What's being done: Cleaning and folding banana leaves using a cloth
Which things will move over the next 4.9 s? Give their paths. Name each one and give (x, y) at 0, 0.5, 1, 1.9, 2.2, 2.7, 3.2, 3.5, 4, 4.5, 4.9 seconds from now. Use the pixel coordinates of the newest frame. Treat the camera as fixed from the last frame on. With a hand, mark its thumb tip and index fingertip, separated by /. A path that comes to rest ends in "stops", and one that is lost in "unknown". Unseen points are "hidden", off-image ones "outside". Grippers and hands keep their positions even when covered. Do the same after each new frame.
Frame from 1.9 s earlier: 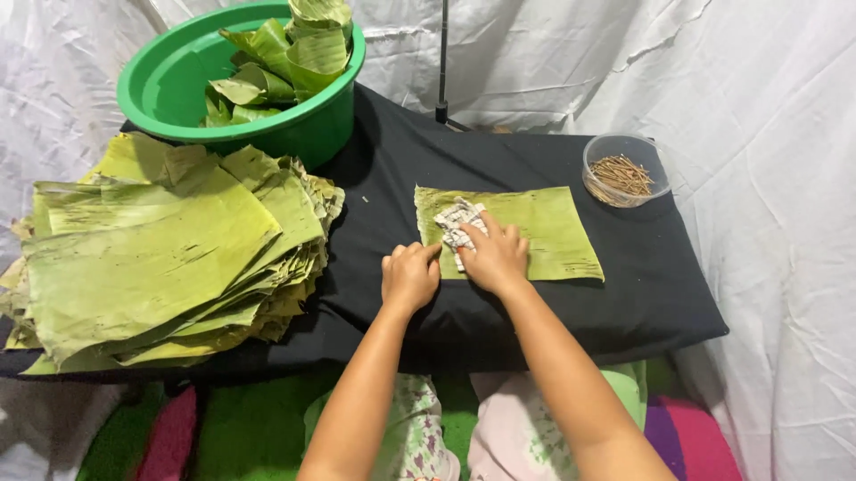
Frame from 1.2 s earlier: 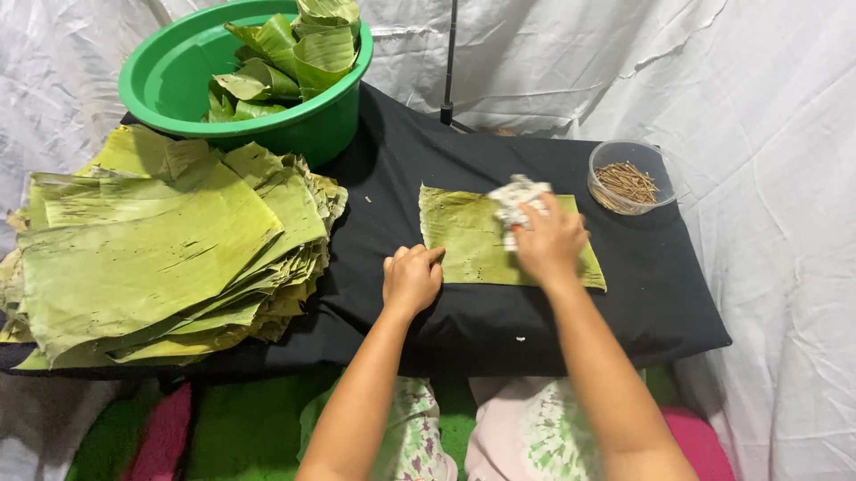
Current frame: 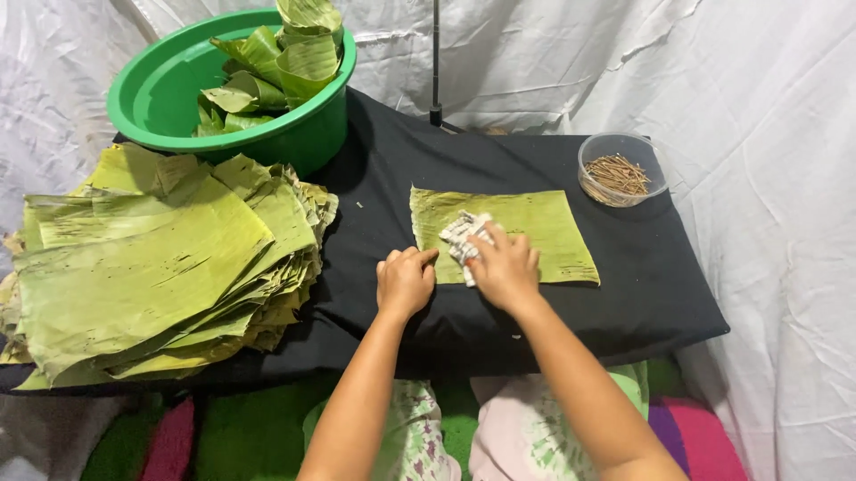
white checkered cloth: (468, 239) (547, 240) (517, 228) (501, 255) (496, 242) (439, 233) (465, 200) (510, 229) (434, 212) (505, 201) (470, 202)
left hand: (427, 268)/(437, 256) (426, 268)/(435, 256) (429, 267)/(436, 256) (429, 264)/(420, 240) (554, 277)/(537, 243) (488, 264)/(475, 248) (503, 226)/(491, 217) (551, 270)/(545, 241) (467, 238)/(464, 223) (532, 232)/(531, 214) (505, 232)/(500, 216)
right hand: (472, 262)/(472, 242) (541, 268)/(549, 244) (514, 247)/(524, 225) (583, 266)/(578, 254) (584, 268)/(577, 255) (585, 269)/(576, 256) (586, 270)/(578, 258) stops

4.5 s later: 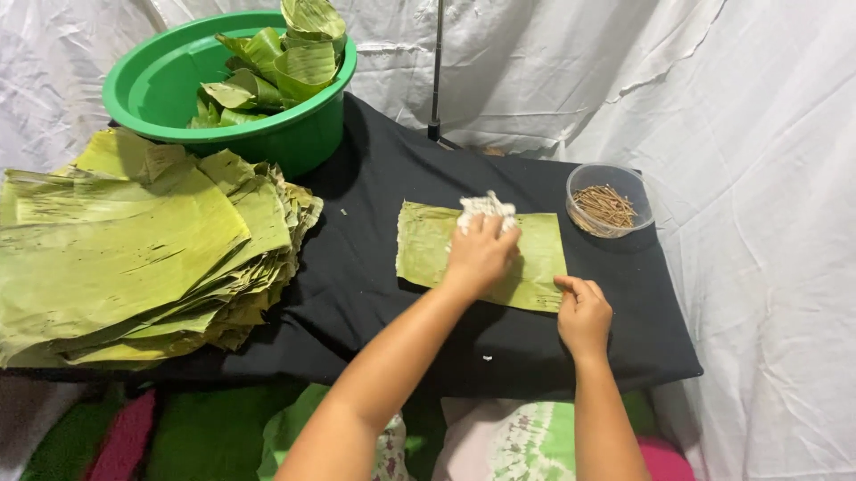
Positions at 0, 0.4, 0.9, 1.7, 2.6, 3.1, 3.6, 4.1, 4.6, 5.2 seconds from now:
rectangular banana leaf piece: (481, 254) (481, 254) (481, 254) (481, 254) (481, 254) (485, 256) (482, 258) (505, 267) (479, 265) (485, 261)
white checkered cloth: (487, 216) (454, 215) (408, 214) (456, 250) (351, 243) stops
left hand: (514, 250)/(515, 233) (489, 248)/(486, 232) (438, 239)/(437, 225) (498, 294)/(492, 270) (393, 263)/(398, 234) (396, 281)/(405, 274) (399, 259)/(404, 256) (394, 229)/(405, 219) (405, 216)/(409, 217) (405, 223)/(405, 216)
right hand: (570, 295)/(554, 281) (571, 296)/(554, 282) (571, 298)/(553, 285) (570, 296)/(553, 285) (574, 294)/(561, 283) (588, 305)/(576, 278) (579, 298)/(574, 283) (614, 246)/(617, 237) (555, 262)/(564, 241) (554, 257)/(572, 225)

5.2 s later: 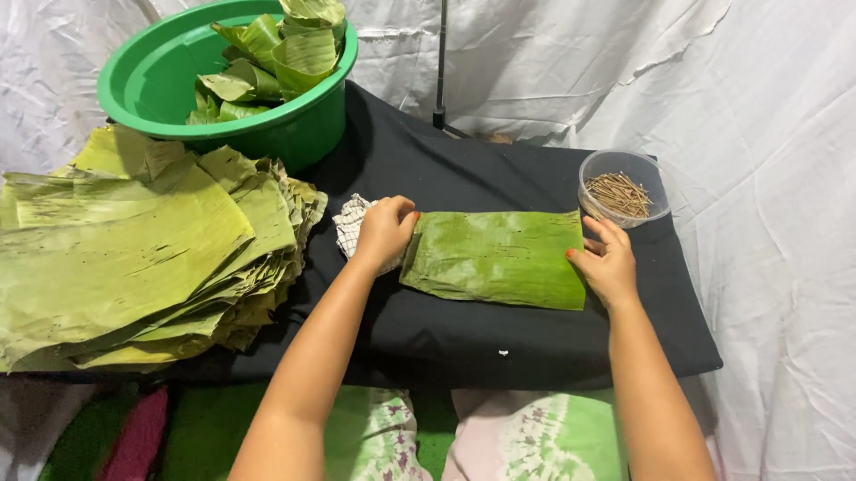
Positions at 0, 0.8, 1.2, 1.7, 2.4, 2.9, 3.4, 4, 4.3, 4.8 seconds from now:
white checkered cloth: (356, 228) (384, 215) (491, 264) (447, 254) (505, 257) (448, 228) (481, 219) (456, 217) (415, 203) (500, 257)
left hand: (413, 219)/(412, 211) (384, 239)/(391, 220) (533, 319)/(532, 280) (483, 299)/(481, 277) (549, 311)/(547, 270) (483, 263)/(478, 245) (503, 241)/(505, 240) (488, 251)/(483, 227) (439, 227)/(438, 209) (516, 307)/(523, 275)
right hand: (568, 252)/(587, 217) (565, 291)/(568, 275) stops

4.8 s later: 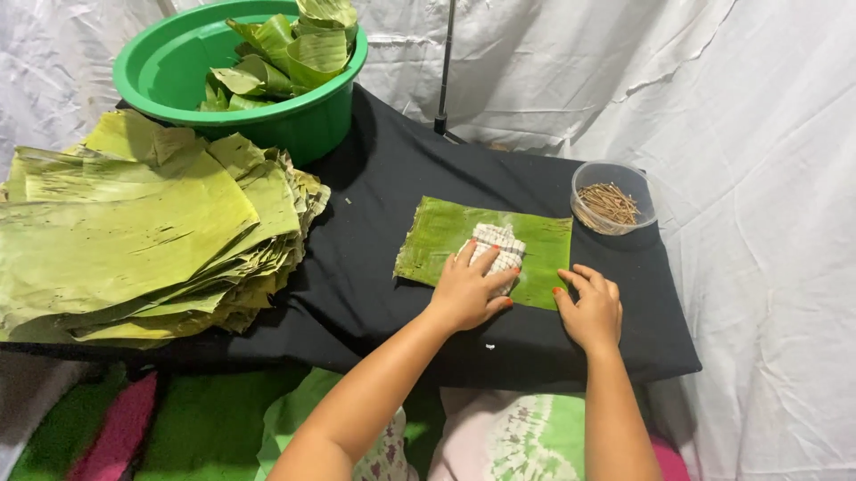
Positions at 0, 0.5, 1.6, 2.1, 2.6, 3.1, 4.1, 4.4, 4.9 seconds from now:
white checkered cloth: (494, 253) (428, 240) (480, 266) (500, 258) (549, 248) (491, 239) (481, 221) (534, 222) (466, 246)
left hand: (507, 302)/(515, 272) (447, 279)/(449, 258) (417, 263)/(417, 246) (414, 263)/(415, 246) stops
right hand: (558, 291)/(561, 276) (558, 293)/(560, 278) (495, 286)/(504, 261) (476, 278)/(483, 252) (546, 266)/(541, 247) (478, 262)/(478, 241) (464, 243)/(470, 221) (521, 238)/(526, 227) (462, 266)/(463, 247)

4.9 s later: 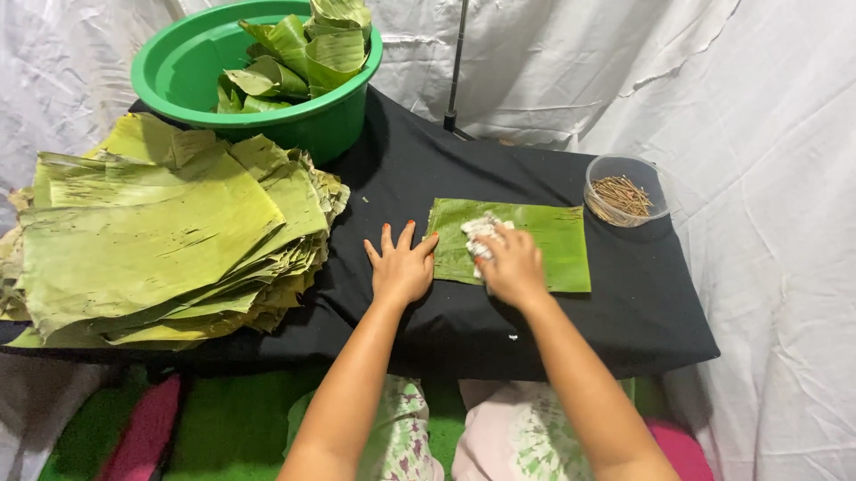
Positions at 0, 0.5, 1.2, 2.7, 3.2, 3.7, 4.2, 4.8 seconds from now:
rectangular banana leaf piece: (508, 244) (508, 244) (508, 244) (512, 251) (512, 254) (512, 203) (496, 232) (492, 235)
white checkered cloth: (486, 239) (542, 245) (625, 257) (634, 271) stops
left hand: (427, 256)/(434, 240) (426, 255)/(435, 239) (440, 276)/(447, 240) (433, 268)/(441, 243) (430, 250)/(434, 250) (428, 205)/(429, 209) (419, 216)/(421, 219) (414, 220)/(417, 202)
right hand: (479, 259)/(478, 240) (530, 268)/(531, 248) (617, 281)/(610, 260) (602, 286)/(598, 280) (613, 268)/(606, 266) (605, 181)/(600, 184) (562, 218)/(565, 200) (561, 219)/(557, 202)

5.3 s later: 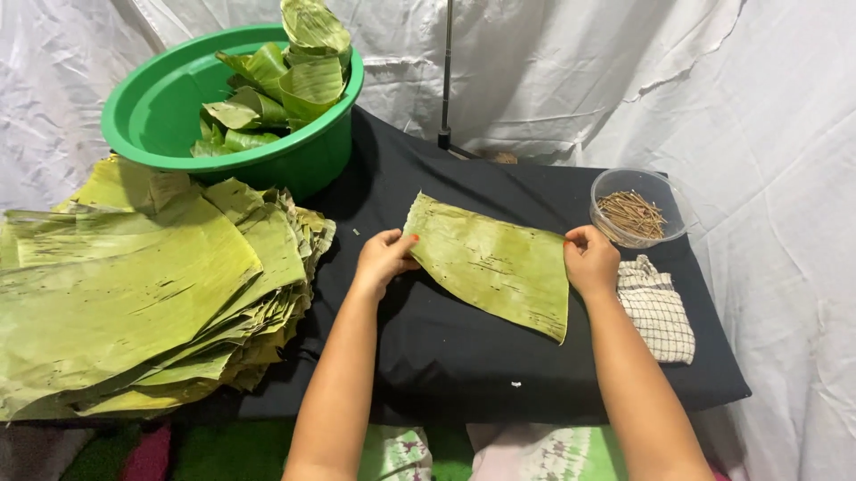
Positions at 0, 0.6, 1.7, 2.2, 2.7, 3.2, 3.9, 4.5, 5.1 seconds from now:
rectangular banana leaf piece: (491, 265) (496, 260) (513, 260) (520, 258) (522, 251) (499, 250) (517, 237) (538, 264) (534, 270)
left hand: (414, 233)/(396, 233) (439, 260)/(418, 232) (475, 244)/(499, 216) (492, 277)/(511, 233) (477, 298)/(492, 295) (441, 247)/(449, 247) (503, 285)/(505, 232) (508, 304)/(510, 272) (509, 314)/(524, 287)
right hand: (568, 247)/(567, 241) (571, 246)/(570, 241) (587, 227)/(556, 224) (551, 229)/(528, 240) (544, 245)/(536, 248) (536, 259)/(545, 270) (544, 252)/(557, 268) (541, 278)/(562, 288) (545, 265)/(570, 282)

